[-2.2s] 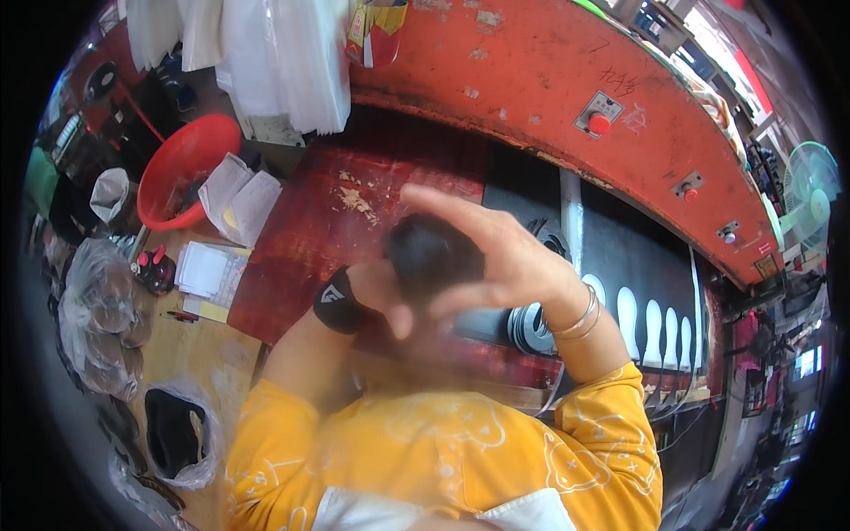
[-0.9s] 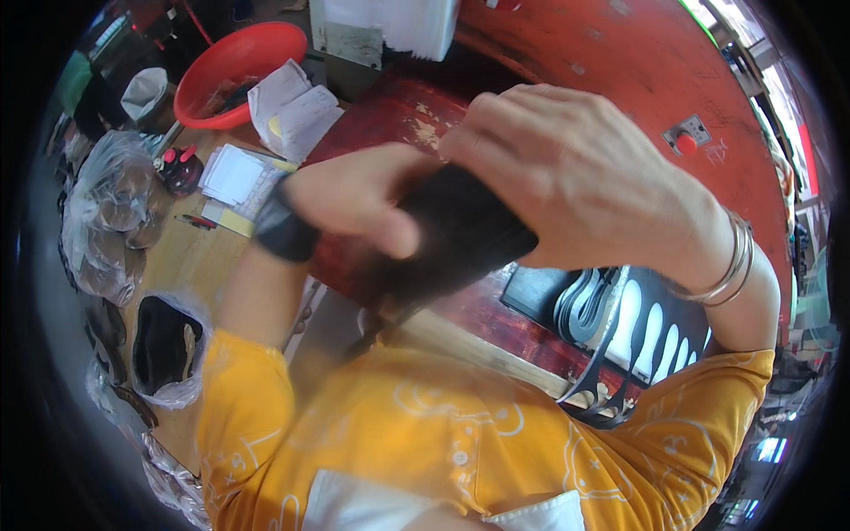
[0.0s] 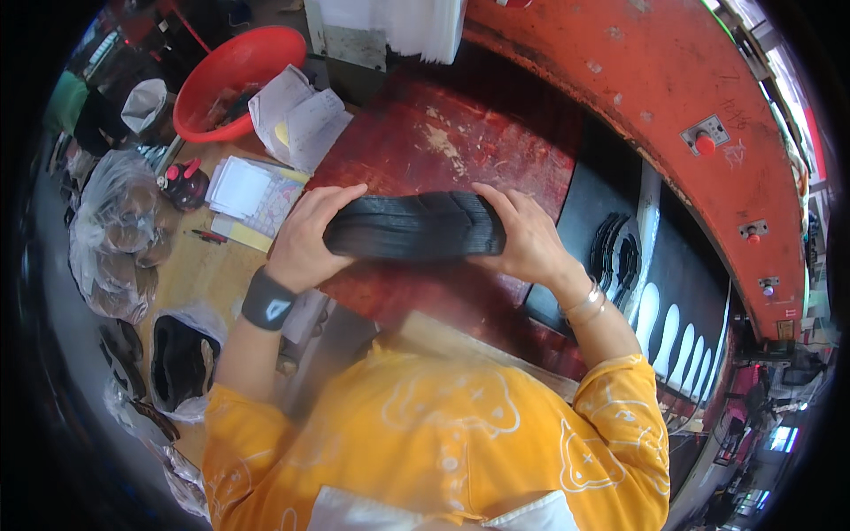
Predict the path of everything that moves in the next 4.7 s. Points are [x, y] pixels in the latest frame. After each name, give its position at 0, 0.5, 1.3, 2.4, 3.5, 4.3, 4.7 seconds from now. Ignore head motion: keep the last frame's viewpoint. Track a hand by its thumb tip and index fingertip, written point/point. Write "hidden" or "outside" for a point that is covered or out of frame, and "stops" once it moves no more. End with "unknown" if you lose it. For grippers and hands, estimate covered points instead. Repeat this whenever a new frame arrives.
stack of black sole cutouts: [414, 227] [412, 235] [416, 240] [425, 221] [204, 373] [195, 372] [195, 372]
left hand: [362, 266]/[353, 175] [357, 282]/[345, 195] [366, 264]/[387, 216] [380, 248]/[379, 214] [201, 403]/[204, 401] [208, 424]/[207, 422] [185, 301]/[179, 275]
right hand: [475, 267]/[484, 177] [474, 278]/[482, 193] [475, 273]/[487, 195] [495, 251]/[484, 165] [199, 342]/[203, 330] [200, 340]/[202, 307] [441, 213]/[456, 189]

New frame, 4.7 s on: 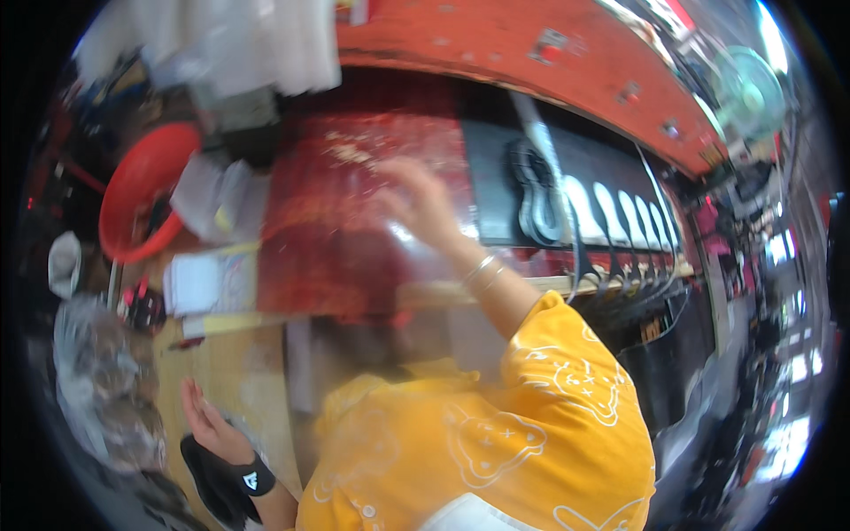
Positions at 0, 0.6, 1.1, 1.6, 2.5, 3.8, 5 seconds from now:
stack of black sole cutouts: [537, 192] [511, 208] [495, 208] [551, 195] hidden [375, 228] [365, 207]
left hand: [200, 398]/[182, 378] [509, 162]/[505, 168] [507, 172]/[488, 167] [526, 185]/[527, 160] [458, 211]/[461, 178] [328, 237]/[315, 210] [311, 220]/[296, 196]
right hand: [382, 198]/[384, 175] [500, 145]/[511, 151] [487, 149]/[493, 149] [515, 133]/[521, 120] [445, 172]/[444, 120] [432, 244]/[403, 188] [424, 211]/[407, 168]

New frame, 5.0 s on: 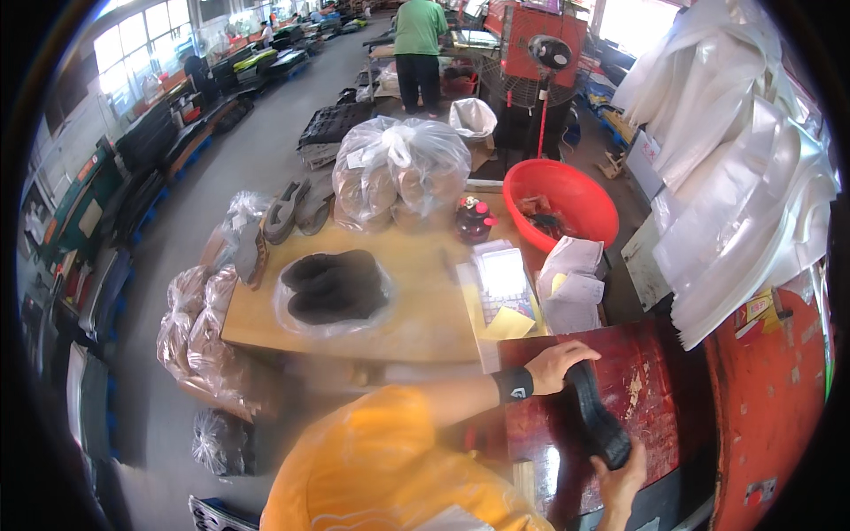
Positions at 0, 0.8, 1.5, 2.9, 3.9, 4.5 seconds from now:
stack of black sole cutouts: [596, 414] [368, 329] [340, 308] [334, 300] stops
left hand: [578, 373]/[597, 355] [324, 316]/[330, 312] [297, 304]/[298, 300] [317, 340]/[317, 341] [287, 323]/[286, 324] [291, 299]/[293, 284]
right hand: [596, 463]/[632, 437] [421, 326]/[431, 311] [381, 294]/[398, 286] [381, 341]/[382, 337] [401, 288]/[405, 288] [390, 271]/[389, 251]

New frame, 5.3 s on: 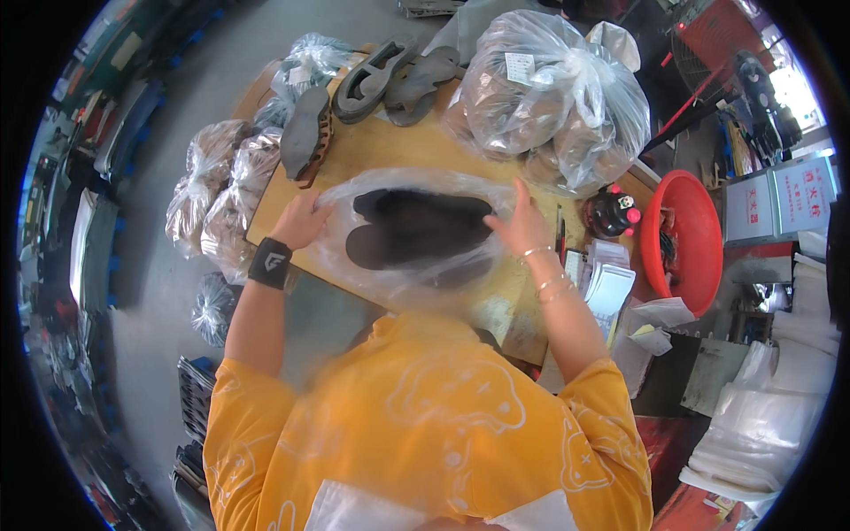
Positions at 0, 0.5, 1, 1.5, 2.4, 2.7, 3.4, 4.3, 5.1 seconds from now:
clear plastic bag: [414, 236] [427, 232] [405, 236] [435, 234] [478, 251] [445, 205] [400, 189] [460, 199] [439, 216]
left hand: [331, 208]/[328, 209] [321, 134]/[336, 107] [312, 164]/[321, 120] [356, 88]/[377, 46] [415, 179]/[446, 153] [441, 214]/[450, 202] [497, 210]/[513, 201] [417, 188]/[408, 169] [485, 110]/[500, 99]
right hand: [499, 212]/[516, 182] [595, 200]/[589, 185] [402, 279]/[402, 260] [574, 260]/[585, 255] [563, 293]/[567, 285] [520, 254]/[522, 257] [432, 267]/[431, 259] [552, 232]/[581, 164] [518, 132]/[537, 76]

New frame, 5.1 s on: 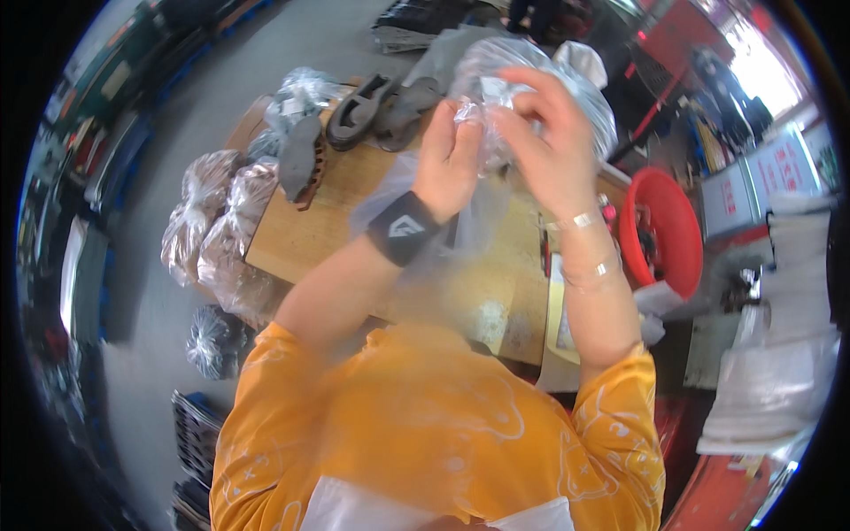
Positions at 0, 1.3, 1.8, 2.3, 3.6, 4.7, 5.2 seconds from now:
clear plastic bag: [438, 206] [415, 228] [430, 241] [348, 197] [341, 195] [315, 158] [332, 164]
left hand: [470, 116]/[481, 108] [432, 263]/[440, 258] [416, 246]/[420, 238] [366, 225]/[364, 203] [345, 197]/[341, 178] [343, 163]/[352, 144] [386, 172]/[389, 159]
right hand: [498, 128]/[509, 85] [411, 226]/[420, 219] [485, 260]/[508, 254] [400, 183]/[415, 184] [403, 200]/[413, 195] [345, 170]/[372, 115] [355, 163]/[366, 127]

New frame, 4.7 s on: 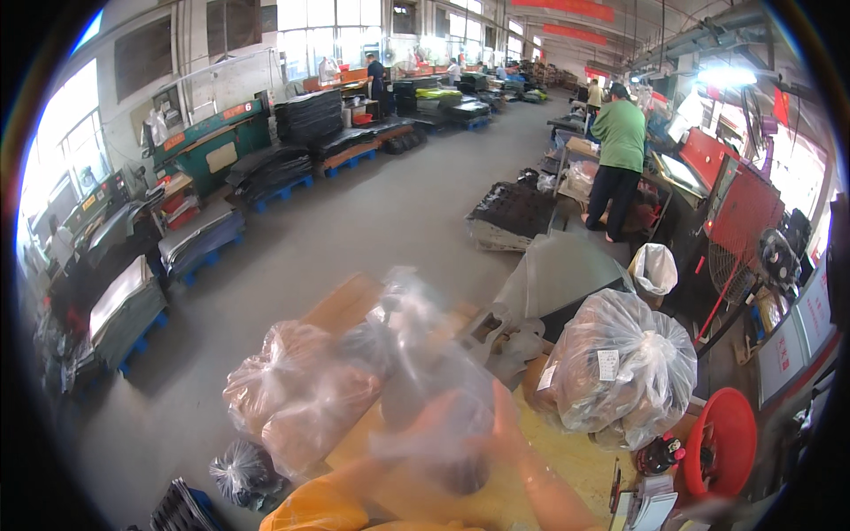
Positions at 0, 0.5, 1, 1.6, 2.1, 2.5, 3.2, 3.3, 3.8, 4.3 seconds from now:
clear plastic bag: [436, 418] [446, 419] [451, 420] [459, 429] [454, 419] stops
sheaf of white paper slips: hidden hidden hidden [652, 506] [652, 506] [652, 506] [652, 506] [652, 506] outside outside
left hand: [462, 429]/[471, 407] [489, 424]/[494, 411] [462, 429]/[470, 403] [470, 432]/[474, 403] [382, 456]/[365, 442] [376, 466]/[363, 450] [625, 498]/[619, 495] [635, 489]/[630, 491] outside outside
right hand: [462, 433]/[496, 385] [476, 435]/[493, 403] [454, 432]/[458, 415] outside unknown

